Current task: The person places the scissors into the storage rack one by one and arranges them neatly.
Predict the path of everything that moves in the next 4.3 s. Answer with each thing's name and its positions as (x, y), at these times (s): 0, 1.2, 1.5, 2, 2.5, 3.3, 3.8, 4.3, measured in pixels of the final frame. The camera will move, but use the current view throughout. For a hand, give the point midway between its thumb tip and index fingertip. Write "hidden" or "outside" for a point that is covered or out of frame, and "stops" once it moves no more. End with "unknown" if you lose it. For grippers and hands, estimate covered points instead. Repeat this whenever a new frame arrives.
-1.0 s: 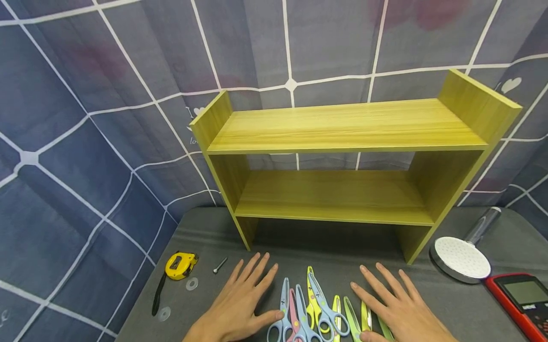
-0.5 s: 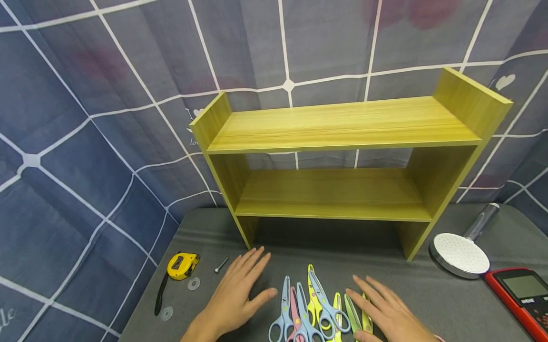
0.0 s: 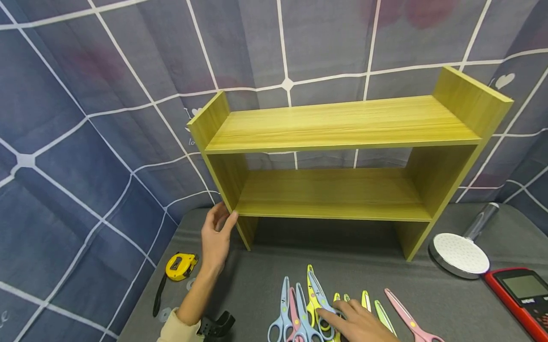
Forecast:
light blue scissors: (323, 301) (310, 245) (283, 187) (262, 139) (246, 138) (245, 132) stops
left hand: (227, 210) (237, 205) stops
right hand: (321, 337) (305, 271) (277, 208) (253, 145) (248, 146) (240, 146) (250, 173) (281, 316)

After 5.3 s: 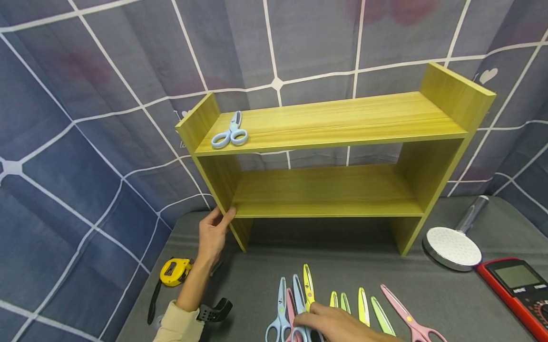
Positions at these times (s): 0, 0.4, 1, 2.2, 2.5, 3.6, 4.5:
light blue scissors: (301, 309) (293, 263) (288, 171) (272, 129) stops
right hand: outside (291, 291) (281, 191) (273, 129) (282, 144) outside outside

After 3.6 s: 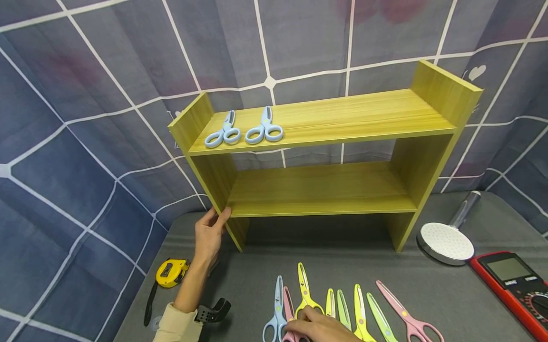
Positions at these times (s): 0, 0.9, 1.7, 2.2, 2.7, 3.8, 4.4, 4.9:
pink scissors: (289, 316) (288, 314) (286, 310) (293, 239) (317, 161) (306, 124) stops
light green scissors: (344, 314) (344, 314) (344, 314) (344, 314) (344, 314) (344, 314) (344, 314) (344, 302)
right hand: outside outside outside (289, 267) (313, 181) (310, 119) (304, 229) (323, 339)

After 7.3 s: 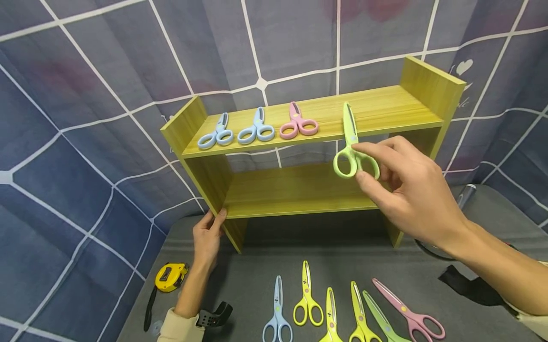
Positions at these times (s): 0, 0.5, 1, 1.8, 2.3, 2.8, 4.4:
light green scissors: (352, 145) (345, 124) (338, 117) stops
light green scissors: (383, 323) (383, 323) (383, 323) (383, 323) (384, 319) (385, 316) (401, 129)
right hand: (359, 164) (353, 121) (345, 118) (363, 291) unknown

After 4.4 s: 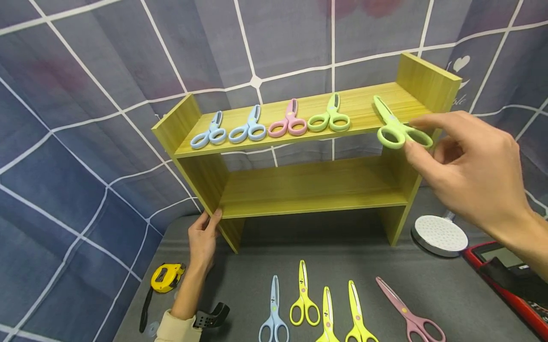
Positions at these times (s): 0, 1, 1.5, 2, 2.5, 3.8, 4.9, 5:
light green scissors: (397, 127) (380, 106) stops
pink scissors: (408, 315) (408, 315) (408, 315) (409, 314) (409, 315) (256, 228) (242, 201) (242, 201)
right hand: (420, 139) (395, 143) (394, 320) outside outside (254, 241) (238, 214) (240, 217)

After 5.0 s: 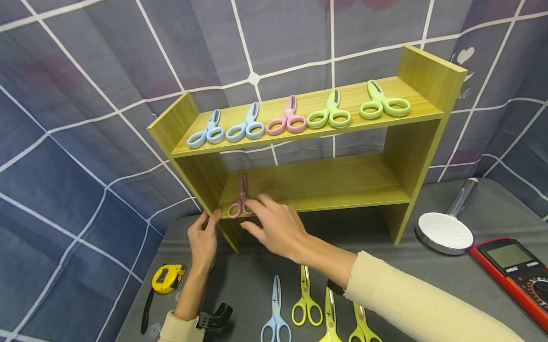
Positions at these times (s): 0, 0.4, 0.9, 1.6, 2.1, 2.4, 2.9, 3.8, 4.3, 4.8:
yellow scissors: (330, 323) (330, 323) (332, 320) (333, 318) (327, 307) (302, 278) (276, 234) (272, 205) (270, 195) (270, 194)
yellow scissors: (360, 321) (360, 321) (358, 315) (354, 309) (365, 324) stops
right hand: (239, 218) (276, 284) unknown

